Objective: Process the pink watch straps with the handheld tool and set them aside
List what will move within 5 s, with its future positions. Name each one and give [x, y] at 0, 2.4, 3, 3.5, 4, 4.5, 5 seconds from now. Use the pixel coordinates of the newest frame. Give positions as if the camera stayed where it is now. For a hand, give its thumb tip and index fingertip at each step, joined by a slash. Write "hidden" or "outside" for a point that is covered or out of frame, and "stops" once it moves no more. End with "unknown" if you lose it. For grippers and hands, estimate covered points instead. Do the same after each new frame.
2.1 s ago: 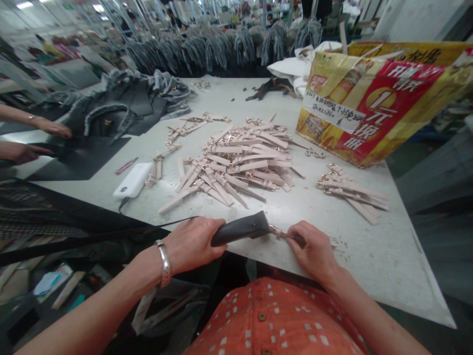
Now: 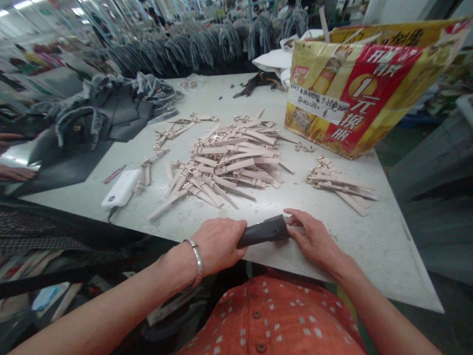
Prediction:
black handheld trimmer: [260, 233] hidden [225, 256] [220, 257] [226, 243] [232, 230] [231, 232]
pink buckled strap: hidden hidden hidden [261, 210] [273, 225] [275, 227] [277, 228]
right hand: [293, 231]/[285, 212] [386, 31]/[394, 24] [225, 187]/[227, 180] [275, 207]/[277, 212] [271, 229]/[266, 221] [272, 228]/[265, 228] [279, 229]/[267, 224]

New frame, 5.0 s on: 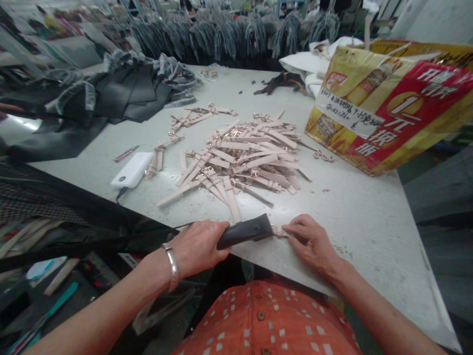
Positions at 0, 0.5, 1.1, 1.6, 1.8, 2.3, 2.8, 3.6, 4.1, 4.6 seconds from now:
black handheld trimmer: [244, 232] [253, 234] [252, 237] [251, 233] [253, 233] [260, 252] [268, 254] [256, 254] [268, 251] [253, 233]
left hand: [229, 247]/[226, 241] [234, 245]/[232, 239] [235, 247]/[231, 243] [233, 244]/[230, 238] [236, 243]/[231, 238] [237, 265]/[237, 255] [251, 265]/[245, 260] [240, 271]/[233, 264] [253, 269]/[244, 264] [236, 245]/[232, 240]
right hand: [293, 236]/[281, 229] [286, 233]/[287, 237] [287, 225]/[289, 229] [294, 240]/[287, 234] [293, 240]/[285, 233] [292, 239]/[284, 232] [294, 236]/[286, 223] [293, 234]/[286, 222] [294, 234]/[287, 222] [294, 240]/[289, 231]

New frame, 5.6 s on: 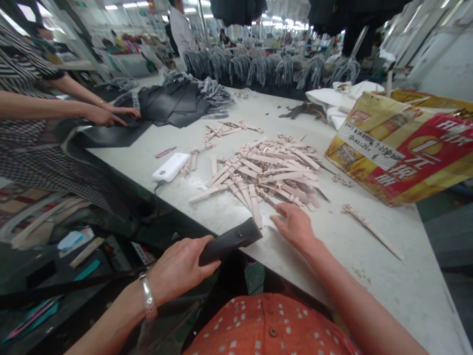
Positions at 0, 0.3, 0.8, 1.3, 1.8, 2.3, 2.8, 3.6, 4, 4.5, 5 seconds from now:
black handheld trimmer: [231, 242] [224, 244] [245, 247] [269, 249] [285, 246] [277, 239] [286, 243] [284, 239] [269, 233] [265, 249] [268, 258]
pink buckled strap: [255, 207] [259, 200] [306, 249] [308, 250] [311, 251] [307, 251] [311, 249] [310, 247] [304, 251] [304, 262] [299, 262]
left hand: [217, 260]/[214, 254] [211, 264]/[207, 260] [229, 264]/[225, 256] [253, 259]/[249, 252] [269, 251]/[266, 244] [260, 245]/[256, 239] [272, 250]/[269, 244] [269, 244]/[263, 240] [254, 244]/[247, 240] [248, 255]/[244, 252] [250, 266]/[246, 260]
right hand: [275, 216]/[276, 209] [265, 210]/[263, 204] [320, 252]/[312, 250] [305, 253]/[300, 245] [310, 253]/[303, 249] [311, 254]/[304, 248] [312, 254]/[305, 249] [310, 251]/[302, 248] [309, 253]/[303, 248] [307, 268]/[304, 265] [302, 262]/[301, 265]

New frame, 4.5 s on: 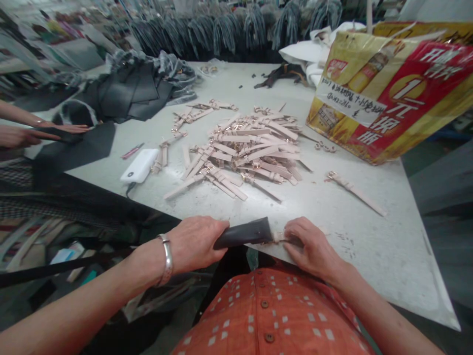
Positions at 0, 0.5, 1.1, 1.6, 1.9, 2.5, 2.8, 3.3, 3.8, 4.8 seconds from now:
black handheld trimmer: [243, 235] [247, 242] [243, 246] [244, 245] [252, 241] [254, 253] [251, 253] [253, 251] [256, 253] [240, 246]
pink buckled strap: [287, 239] [283, 239] [283, 238] [287, 239] [288, 238] [287, 237] [286, 236] [286, 235] [288, 237] [343, 199]
left hand: [225, 245]/[222, 241] [228, 254]/[225, 249] [224, 261]/[222, 253] [225, 260]/[223, 251] [237, 256]/[230, 250] [233, 272]/[231, 262] [230, 274]/[230, 261] [230, 272]/[231, 260] [233, 269]/[233, 260] [222, 262]/[221, 258]
right hand: [289, 244]/[285, 242] [284, 239]/[284, 242] [285, 224]/[284, 225] [290, 244]/[282, 236] [290, 242]/[281, 234] [287, 237]/[282, 239] [289, 237]/[282, 239] [290, 238]/[281, 238] [289, 238]/[281, 236] [336, 201]/[336, 199]

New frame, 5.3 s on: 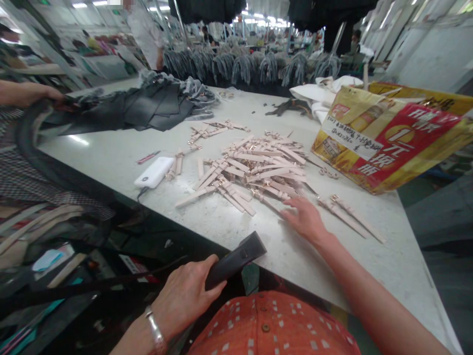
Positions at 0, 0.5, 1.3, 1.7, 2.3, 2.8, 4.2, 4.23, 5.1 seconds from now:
black handheld trimmer: [236, 260] [239, 262] [253, 255] [254, 255] [252, 256] [252, 260] [259, 253] [258, 254] [261, 259]
pink buckled strap: [269, 204] [294, 231] [295, 250] [291, 251] [288, 249] [289, 251] [297, 252] stops
left hand: [221, 279]/[218, 275] [226, 283]/[221, 278] [239, 269]/[234, 262] [237, 270]/[232, 264] [237, 271]/[232, 264] [236, 276]/[232, 270] [243, 266]/[236, 260] [242, 266]/[236, 261] [242, 272]/[238, 269]

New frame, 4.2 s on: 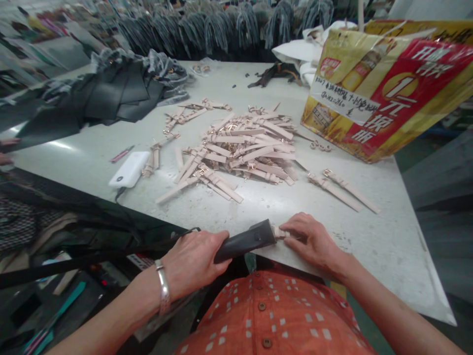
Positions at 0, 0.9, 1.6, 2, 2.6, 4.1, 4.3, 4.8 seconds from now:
black handheld trimmer: [245, 243] [248, 248] [250, 248] [258, 243] [261, 252] [244, 228] [247, 238] [241, 228]
pink buckled strap: [287, 234] [291, 235] [291, 236] [293, 235] [297, 234] [296, 233] [297, 234] [293, 230]
left hand: [228, 258]/[223, 252] [228, 265]/[224, 261] [231, 264]/[228, 259] [237, 259]/[234, 255] [241, 267]/[241, 256] [228, 246]/[222, 241] [230, 253]/[225, 249] [229, 246]/[223, 243]
right hand: [288, 241]/[280, 232] [288, 240]/[281, 229] [288, 240]/[283, 232] [293, 241]/[284, 236] [296, 238]/[288, 222] [302, 240]/[290, 217] [297, 240]/[289, 220] [296, 233]/[291, 226]

